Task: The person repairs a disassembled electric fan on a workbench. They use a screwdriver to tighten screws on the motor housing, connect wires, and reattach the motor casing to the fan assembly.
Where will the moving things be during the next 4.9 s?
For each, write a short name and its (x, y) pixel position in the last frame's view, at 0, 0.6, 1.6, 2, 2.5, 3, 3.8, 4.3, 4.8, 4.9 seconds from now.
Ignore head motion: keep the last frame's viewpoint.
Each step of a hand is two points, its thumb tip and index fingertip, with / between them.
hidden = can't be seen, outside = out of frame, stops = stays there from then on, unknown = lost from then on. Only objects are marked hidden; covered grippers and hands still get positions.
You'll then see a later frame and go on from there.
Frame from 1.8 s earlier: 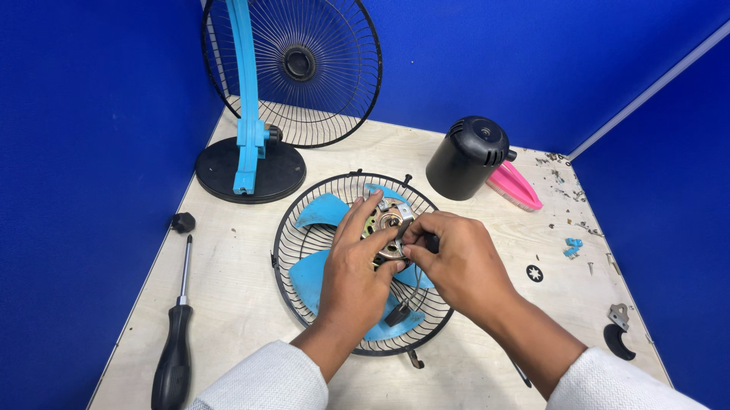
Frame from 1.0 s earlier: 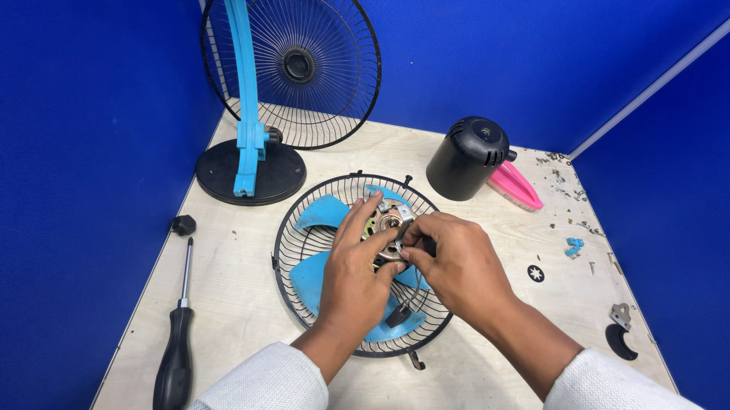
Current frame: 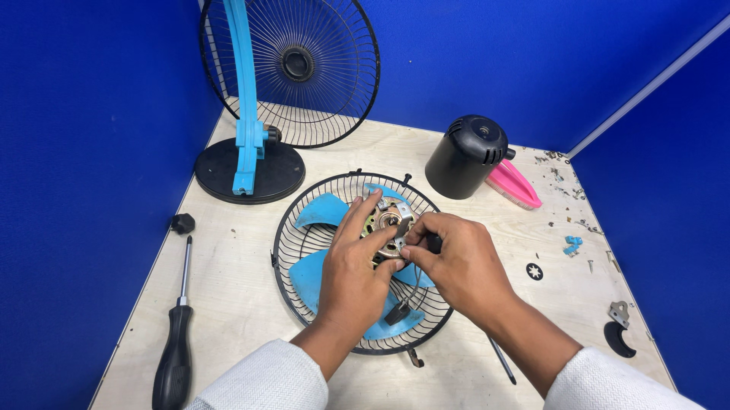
black-handled screwdriver: (498, 353) hidden hidden hidden hidden hidden (504, 173) (485, 190) stops
right hand: (404, 252)/(412, 246) (406, 253)/(416, 246) (406, 250)/(413, 245) (404, 246)/(421, 250) (408, 250)/(410, 241) (409, 253)/(419, 251) (512, 153)/(535, 107) (489, 172)/(502, 132) (487, 168)/(500, 127) (486, 167)/(499, 125)

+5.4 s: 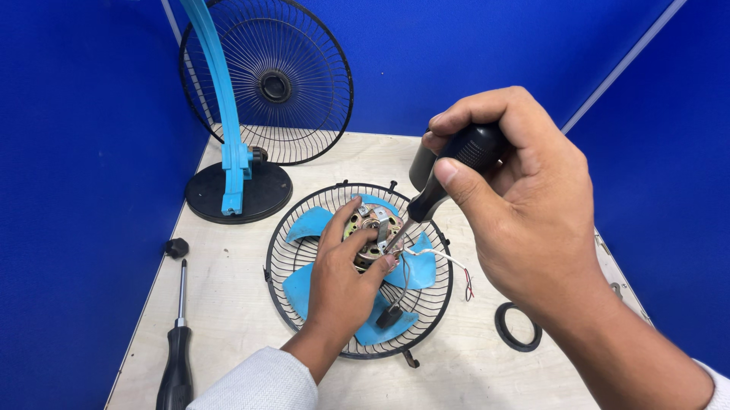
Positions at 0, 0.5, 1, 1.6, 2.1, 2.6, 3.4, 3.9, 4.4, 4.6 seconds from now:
black-handled screwdriver: (439, 186) (442, 185) (440, 194) (468, 187) (453, 195) (450, 194) (447, 172) (441, 191) (440, 192) (443, 186)
right hand: (439, 164)/(443, 128) (443, 165)/(447, 127) (439, 187)/(427, 157) (468, 153)/(480, 122) (451, 169)/(460, 135) (452, 164)/(452, 133) (458, 159)/(459, 104) (454, 176)/(446, 122) (452, 181)/(447, 125) (451, 151)/(460, 108)

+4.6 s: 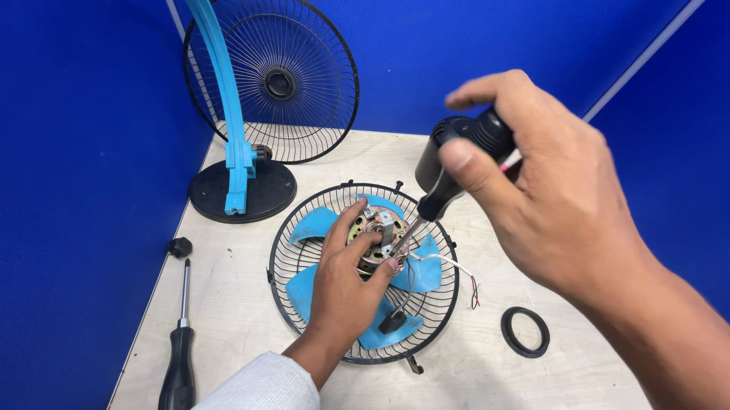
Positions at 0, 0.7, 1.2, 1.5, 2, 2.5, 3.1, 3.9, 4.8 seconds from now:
fan motor assembly with blue blades, grille and wires: (372, 259) (371, 260) (370, 257) (370, 257) (371, 257) (371, 254) (373, 246) (381, 247) (376, 255)
black-handled screwdriver: (446, 188) (411, 173) (411, 190) (410, 181) (412, 170) (406, 184) (443, 210) (458, 205) (441, 138)
right hand: (454, 152)/(464, 108) (406, 134)/(422, 81) (412, 153)/(424, 123) (417, 148)/(409, 113) (417, 120)/(422, 77) (433, 164)/(429, 108) (450, 185)/(454, 156) (465, 223)/(433, 170) (410, 171)/(417, 100)

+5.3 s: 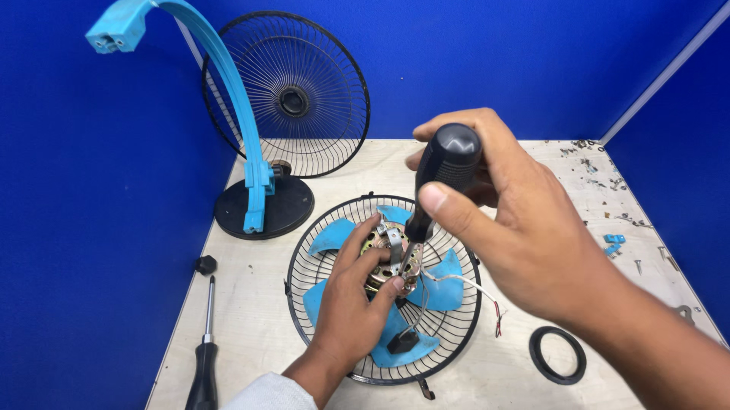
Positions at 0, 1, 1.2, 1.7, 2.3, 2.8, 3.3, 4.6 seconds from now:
fan motor assembly with blue blades, grille and wires: (387, 273) (381, 276) (396, 280) (395, 277) (399, 273) (394, 266) stops
black-handled screwdriver: (433, 194) (621, 216) (618, 267) (614, 298) (569, 288) (582, 287) (619, 309) (619, 309)
left hand: (402, 283)/(397, 262) (393, 288)/(391, 259) (395, 246)/(374, 214) (398, 260)/(387, 220) (393, 253)/(379, 219) (383, 251)/(365, 221) (352, 247)/(331, 222) (319, 291)/(331, 292)
right hand: (431, 197)/(431, 146) (588, 223)/(614, 155) (595, 286)/(605, 219) (584, 312)/(605, 290) (548, 292)/(565, 263) (568, 294)/(571, 264) (531, 298)/(527, 258) (489, 264)/(477, 267)

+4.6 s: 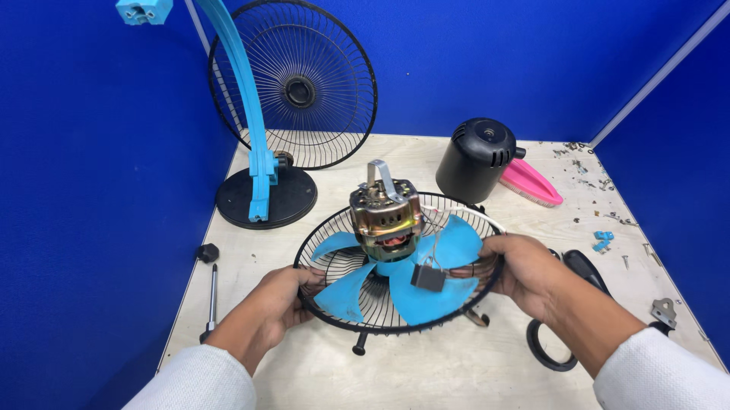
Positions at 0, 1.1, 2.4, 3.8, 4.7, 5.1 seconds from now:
fan motor assembly with blue blades, grille and wires: (394, 248) (386, 240) stops
left hand: (315, 275)/(326, 276) (313, 270)/(316, 260) (427, 279)/(419, 296) (412, 292)/(416, 311) (342, 293)/(345, 308) (337, 287)/(343, 300)
right hand: (479, 245)/(467, 248) (481, 238)/(503, 186) (422, 259)/(419, 264) (419, 334)/(422, 309) (468, 175)/(501, 113) (462, 178)/(498, 118)

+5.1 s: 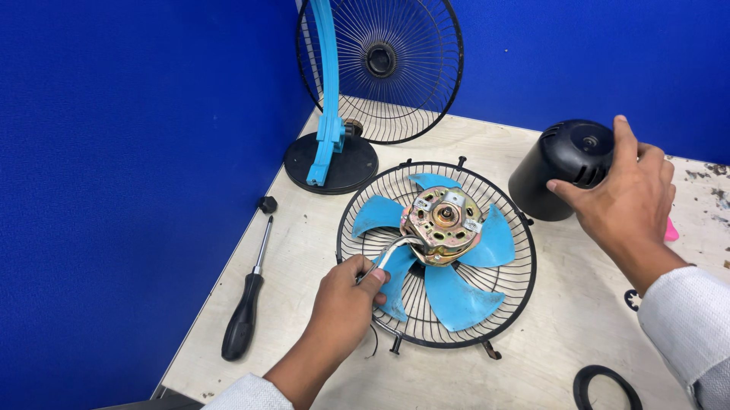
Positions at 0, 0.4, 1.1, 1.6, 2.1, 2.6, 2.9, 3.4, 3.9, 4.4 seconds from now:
fan motor assembly with blue blades, grille and wires: (439, 239) (436, 238) (441, 241) (436, 261) (434, 267) (435, 273) (447, 252) (451, 247) stops
black cylindrical motor casing: (562, 169) (570, 196) (602, 167) (465, 211) (462, 203) (457, 204) (501, 143) (587, 117) (576, 147) (580, 152)
left hand: (380, 272)/(383, 286) (385, 272)/(389, 284) (383, 268)/(386, 275) (373, 247)/(373, 241) (370, 259)/(376, 278) (370, 271)/(376, 265) (374, 237)/(377, 226) (417, 180)/(424, 188) (419, 196)/(422, 163) (390, 187)/(392, 173)
right hand: (551, 191)/(620, 128) (550, 222)/(632, 166) (602, 190)/(717, 126) (468, 255)/(509, 144) (466, 231)/(507, 137) (477, 243)/(492, 130) (528, 169)/(584, 69) (642, 117)/(633, 92) (629, 139)/(616, 130) (629, 146)/(621, 135)

